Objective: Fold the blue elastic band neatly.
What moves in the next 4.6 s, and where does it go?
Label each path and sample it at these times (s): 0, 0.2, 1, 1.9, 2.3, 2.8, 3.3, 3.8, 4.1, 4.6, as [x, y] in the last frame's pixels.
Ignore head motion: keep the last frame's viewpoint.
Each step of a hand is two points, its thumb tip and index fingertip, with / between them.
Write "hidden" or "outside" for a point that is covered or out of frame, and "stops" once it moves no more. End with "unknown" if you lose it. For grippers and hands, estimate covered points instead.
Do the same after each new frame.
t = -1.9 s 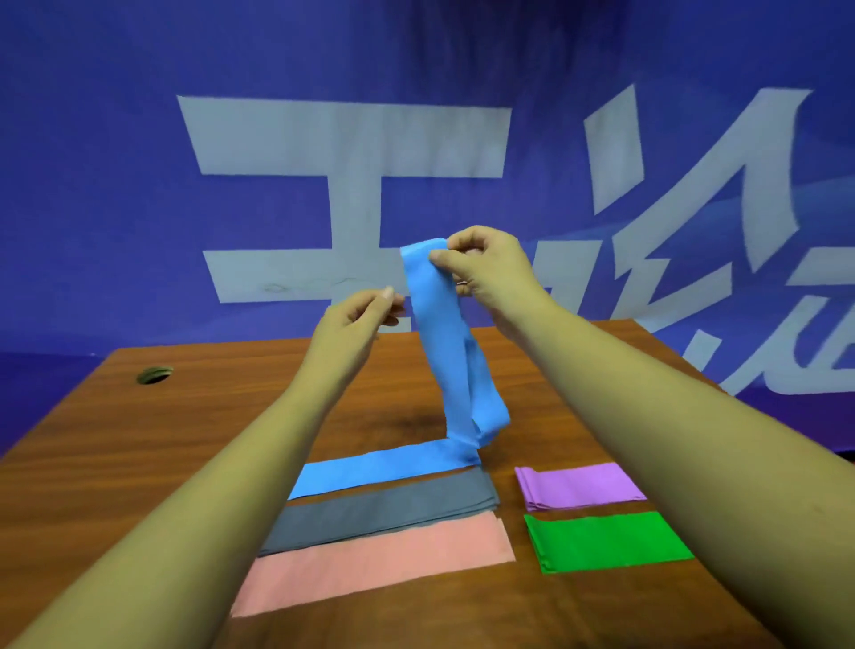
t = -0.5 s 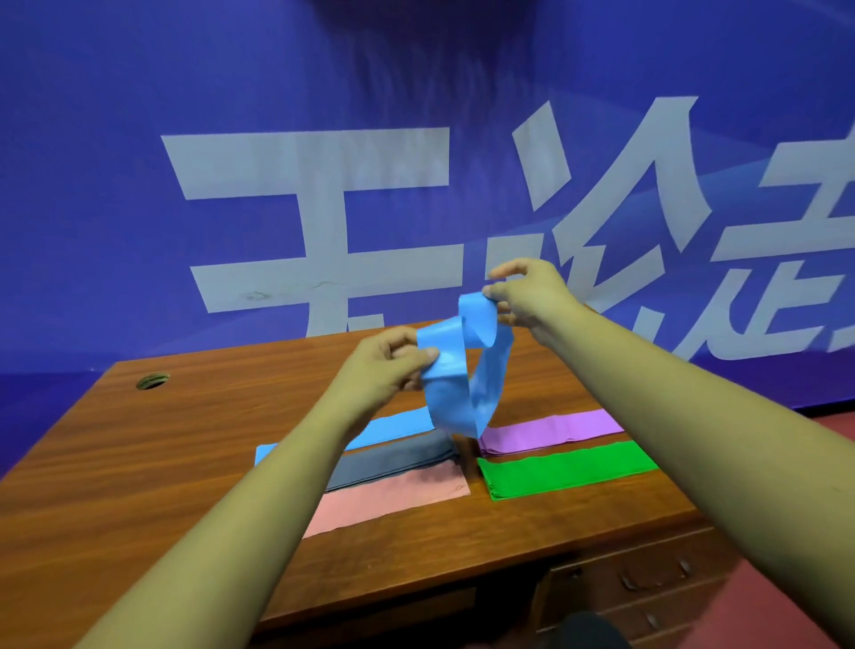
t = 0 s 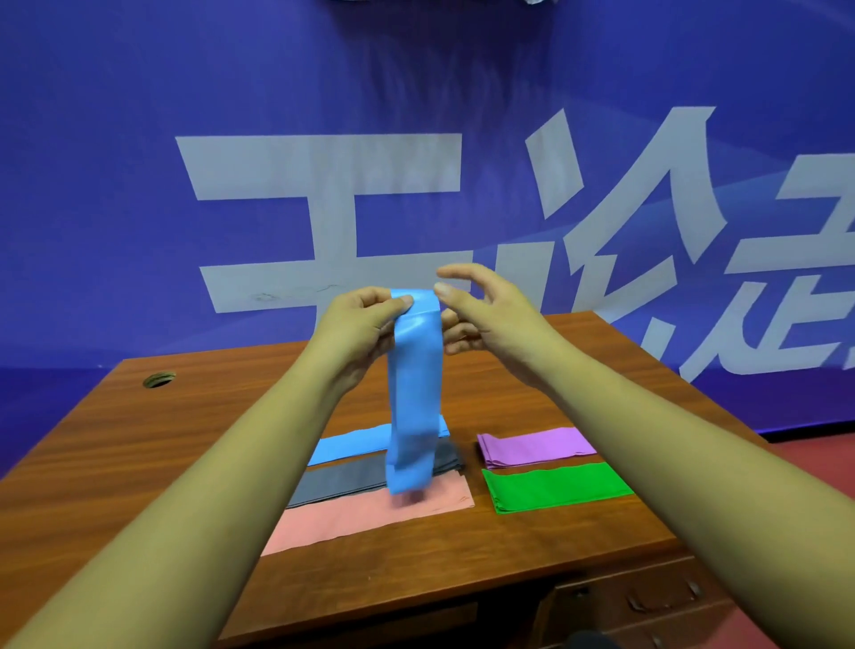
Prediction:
blue elastic band: [414, 388] [395, 385] [388, 365] [352, 426] [354, 437] [350, 440] hidden hidden hidden hidden
stack of blue elastic bands: [361, 442] [361, 442] [361, 442] [361, 442] [361, 442] [361, 442] [337, 440] [326, 438] [321, 437] [353, 413]
left hand: [412, 300]/[411, 306] [402, 300]/[393, 309] [390, 370]/[394, 367] [270, 440]/[264, 425] [271, 446]/[269, 439] [271, 451]/[261, 440] [267, 459]/[252, 462] [268, 455]/[261, 448] [315, 412]/[304, 403] [355, 409]/[344, 391]
right hand: [433, 297]/[433, 281] [423, 322]/[418, 312] [399, 262]/[395, 267] [440, 395]/[440, 397] [434, 421]/[439, 419] [442, 423]/[437, 424] [368, 436]/[366, 428] [334, 460]/[338, 456] [340, 402]/[332, 412] [366, 407]/[364, 405]

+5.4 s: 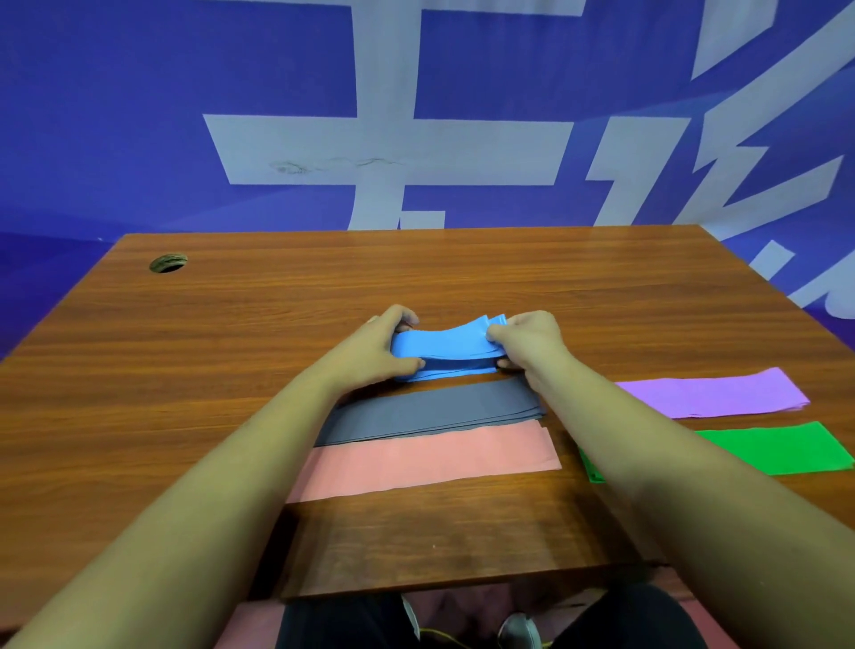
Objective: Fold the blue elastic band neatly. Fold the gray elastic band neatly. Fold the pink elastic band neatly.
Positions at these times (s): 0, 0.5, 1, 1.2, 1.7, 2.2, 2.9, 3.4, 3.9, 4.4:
stack of gray elastic bands: [430, 411] [430, 411] [392, 424] [385, 426] [388, 431] [426, 429] [469, 418] [480, 424] [491, 474] [491, 474]
stack of pink elastic bands: [427, 459] [427, 459] [427, 459] [427, 459] [427, 459] [427, 459] [427, 459] [427, 459] [406, 491] [408, 487]
left hand: [420, 365]/[420, 326] [411, 376]/[407, 351] [327, 406]/[319, 398] [327, 417]/[308, 410] [343, 383]/[330, 375] [382, 369]/[395, 377] [436, 431]/[429, 375] [435, 422]/[431, 398] [325, 441]/[320, 428] [313, 460]/[285, 459]
right hand: [490, 337]/[496, 337] [482, 351]/[490, 335] [408, 427]/[403, 428] [400, 431]/[399, 427] [406, 419]/[397, 413] [418, 369]/[412, 380] [509, 381]/[523, 392] [519, 394]/[522, 371] [428, 486]/[418, 465] [426, 499]/[412, 472]

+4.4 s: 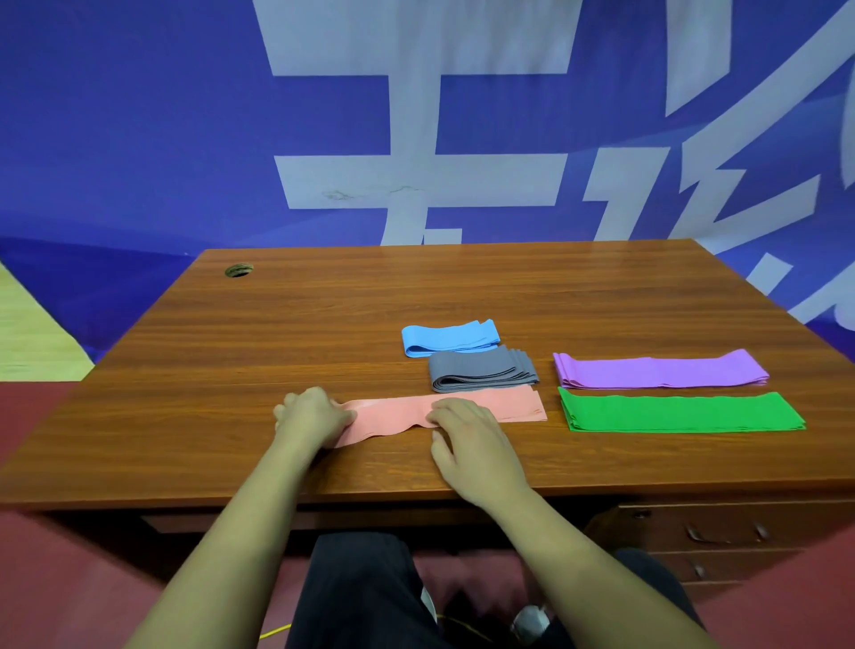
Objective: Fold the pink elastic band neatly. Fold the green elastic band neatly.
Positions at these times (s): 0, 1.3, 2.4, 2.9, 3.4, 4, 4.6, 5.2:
stack of pink elastic bands: [421, 411] [458, 411] [448, 406] [454, 393] [444, 406] [448, 406] [461, 404] [461, 404]
left hand: [350, 409]/[328, 411] [436, 425]/[434, 405] [448, 429]/[438, 388] [422, 422]/[429, 388] [415, 431]/[417, 386] [404, 429]/[409, 395] [502, 413]/[508, 404] [585, 412]/[568, 413]
right hand: [436, 430]/[426, 413] [468, 416]/[472, 404] [465, 401]/[467, 397] [474, 378]/[474, 376] [479, 393]/[484, 389] [486, 396]/[498, 380] [594, 396]/[589, 390] [644, 431]/[631, 410]

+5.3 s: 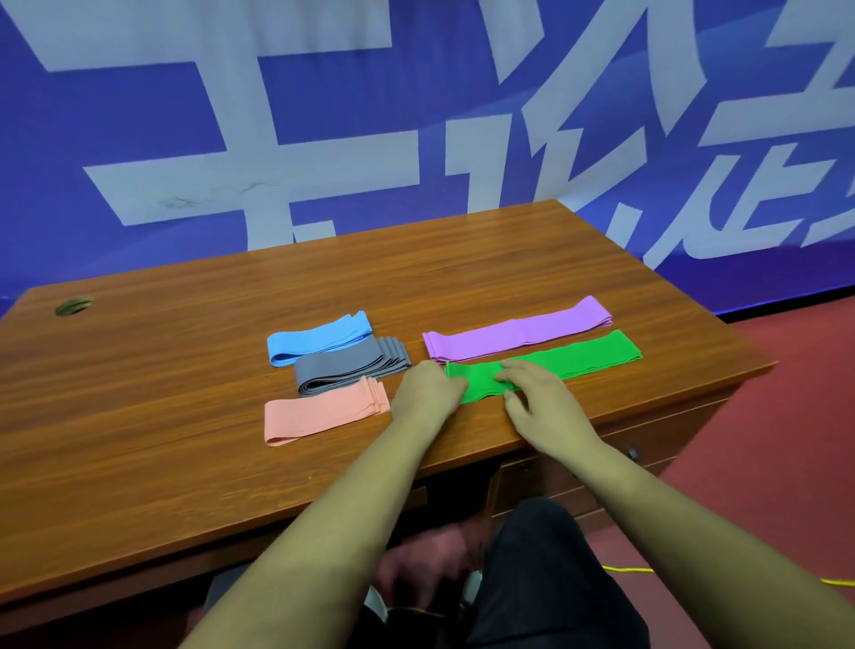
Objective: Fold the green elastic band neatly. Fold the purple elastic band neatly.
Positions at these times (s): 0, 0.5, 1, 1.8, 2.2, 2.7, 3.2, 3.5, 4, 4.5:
stack of green elastic bands: [548, 363] [503, 374] [496, 370] [544, 365] [521, 371] [508, 380] stops
stack of purple elastic bands: [518, 332] [518, 332] [518, 332] [518, 332] [518, 332] [501, 336] [506, 329] [503, 322] [517, 309] [542, 299]
left hand: [457, 382]/[444, 385] [415, 367]/[410, 372] [455, 357]/[464, 350] [522, 388]/[505, 344] [498, 394]/[489, 361] [439, 333]/[427, 321] [451, 340]/[443, 335] [494, 281]/[491, 309] [522, 334]/[501, 292] [531, 317]/[522, 291]
right hand: [504, 391]/[495, 373] [470, 383]/[461, 371] [493, 370]/[485, 357] [583, 347]/[587, 345] [557, 357]/[560, 351] [503, 337]/[501, 331] [498, 342]/[496, 343] [496, 281]/[488, 310] [520, 296]/[520, 296] [555, 280]/[556, 282]

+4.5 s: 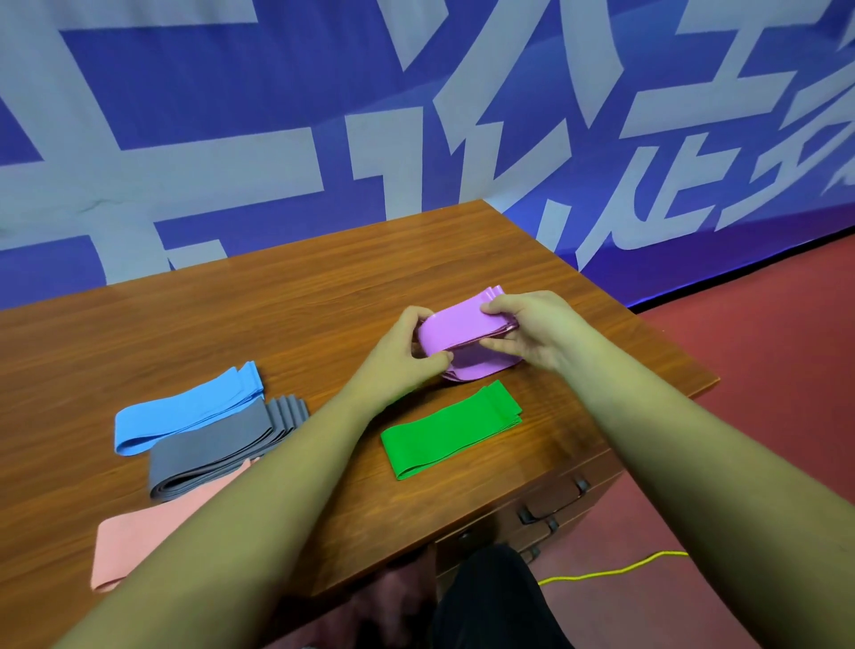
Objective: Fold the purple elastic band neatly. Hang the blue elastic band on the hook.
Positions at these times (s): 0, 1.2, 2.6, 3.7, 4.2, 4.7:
stack of blue elastic bands: [188, 408] [188, 408] [169, 412] outside outside outside
left hand: [454, 359]/[443, 325] [315, 359]/[314, 357] [91, 401]/[118, 392] outside outside outside
right hand: [480, 310]/[482, 309] [455, 323]/[468, 304] [119, 393]/[121, 396] outside outside outside

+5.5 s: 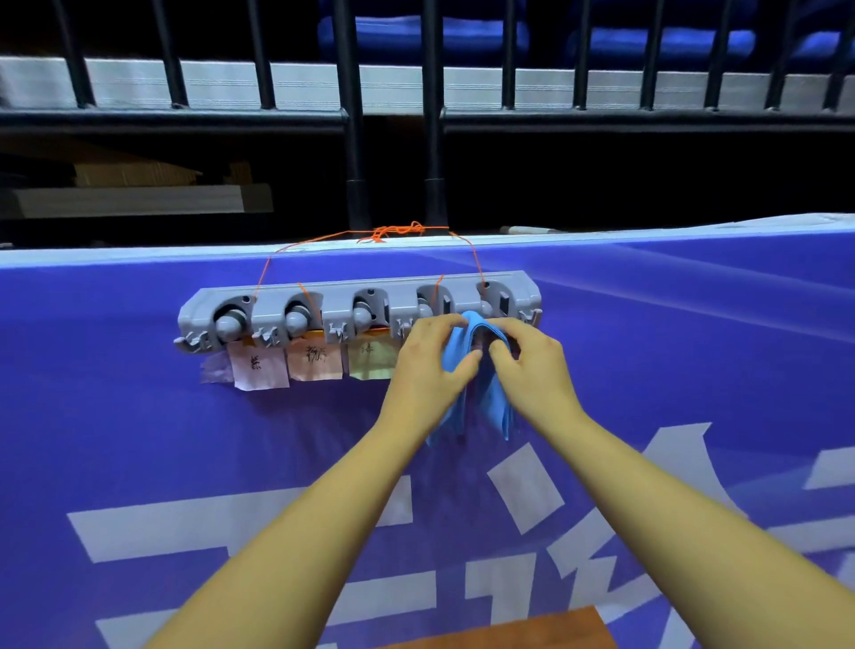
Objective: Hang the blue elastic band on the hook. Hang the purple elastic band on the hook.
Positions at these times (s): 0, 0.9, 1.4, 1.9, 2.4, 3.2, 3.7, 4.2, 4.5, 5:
stack of blue elastic bands: [473, 359] [476, 374] stops
stack of purple elastic bands: outside outside outside outside outside outside [443, 640] [295, 571] [216, 525] [159, 419]
left hand: [477, 351]/[469, 324] [469, 338]/[469, 320] [439, 579]/[434, 570] outside outside outside outside/[444, 579] [299, 548]/[303, 515] [238, 537]/[231, 489] [145, 420]/[149, 391]
right hand: [501, 345]/[475, 324] [493, 332]/[485, 322] [530, 594]/[541, 573] outside outside outside [466, 591]/[482, 603] [290, 591]/[295, 519] [247, 501]/[237, 482] [197, 408]/[187, 392]

